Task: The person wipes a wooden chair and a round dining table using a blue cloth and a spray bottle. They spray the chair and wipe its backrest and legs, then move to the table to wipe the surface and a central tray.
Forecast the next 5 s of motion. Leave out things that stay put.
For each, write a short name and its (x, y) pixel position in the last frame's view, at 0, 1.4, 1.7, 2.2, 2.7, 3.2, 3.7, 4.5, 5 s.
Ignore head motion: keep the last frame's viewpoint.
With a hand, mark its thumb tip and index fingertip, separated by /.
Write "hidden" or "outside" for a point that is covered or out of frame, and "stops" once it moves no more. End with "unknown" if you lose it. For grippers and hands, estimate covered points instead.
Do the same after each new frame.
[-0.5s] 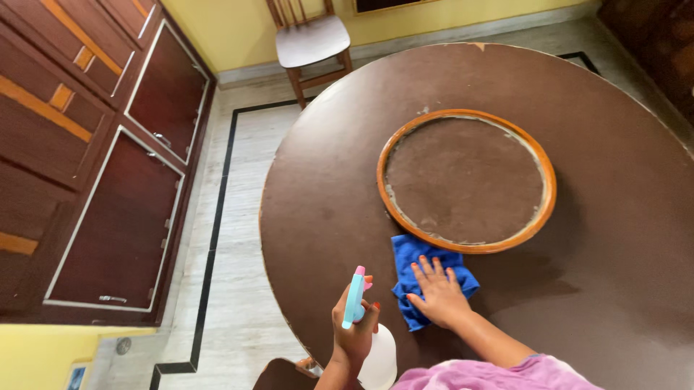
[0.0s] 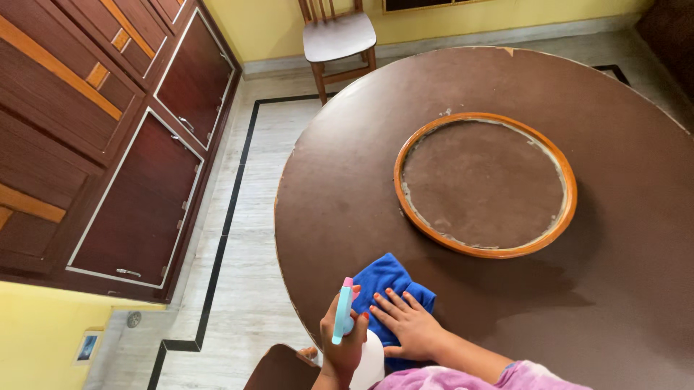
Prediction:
blue cloth: (390, 295) (505, 240) (483, 246) (485, 243) (481, 245) (458, 235) (460, 211) (509, 188) (441, 193)
white spray bottle with turquoise and pink nozzle: (357, 341) (403, 329) (397, 298) (391, 270) (391, 259) (393, 253) (394, 250) (394, 239) (391, 236)
left hand: (361, 315)/(356, 286) (418, 314)/(416, 279) (421, 284)/(418, 254) (427, 244)/(422, 232) (427, 232)/(422, 222) (428, 231)/(426, 210) (425, 232)/(428, 211) (420, 220)/(421, 196) (422, 213)/(421, 193)
right hand: (386, 353)/(375, 308) (519, 244)/(522, 220) (485, 266)/(476, 244) (472, 278)/(477, 255) (469, 282)/(474, 256) (439, 257)/(440, 235) (441, 229)/(442, 211) (481, 195)/(489, 179) (418, 212)/(418, 194)

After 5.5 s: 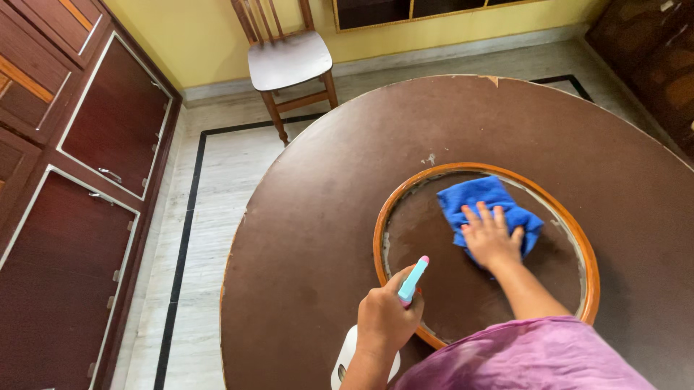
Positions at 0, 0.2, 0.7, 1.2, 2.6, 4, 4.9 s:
blue cloth: (488, 217) (534, 220) (498, 214) (434, 218) (441, 280) (473, 293) (476, 257)
left hand: (417, 292)/(417, 264) (413, 288)/(410, 260) (410, 288)/(403, 260) (411, 289)/(404, 259) (406, 291)/(403, 261) (402, 293)/(397, 262) (399, 292)/(396, 257)
right hand: (464, 228)/(467, 208) (505, 221)/(512, 203) (468, 214)/(478, 196) (408, 237)/(410, 214) (417, 308)/(415, 280) (450, 323)/(448, 291) (445, 272)/(453, 246)

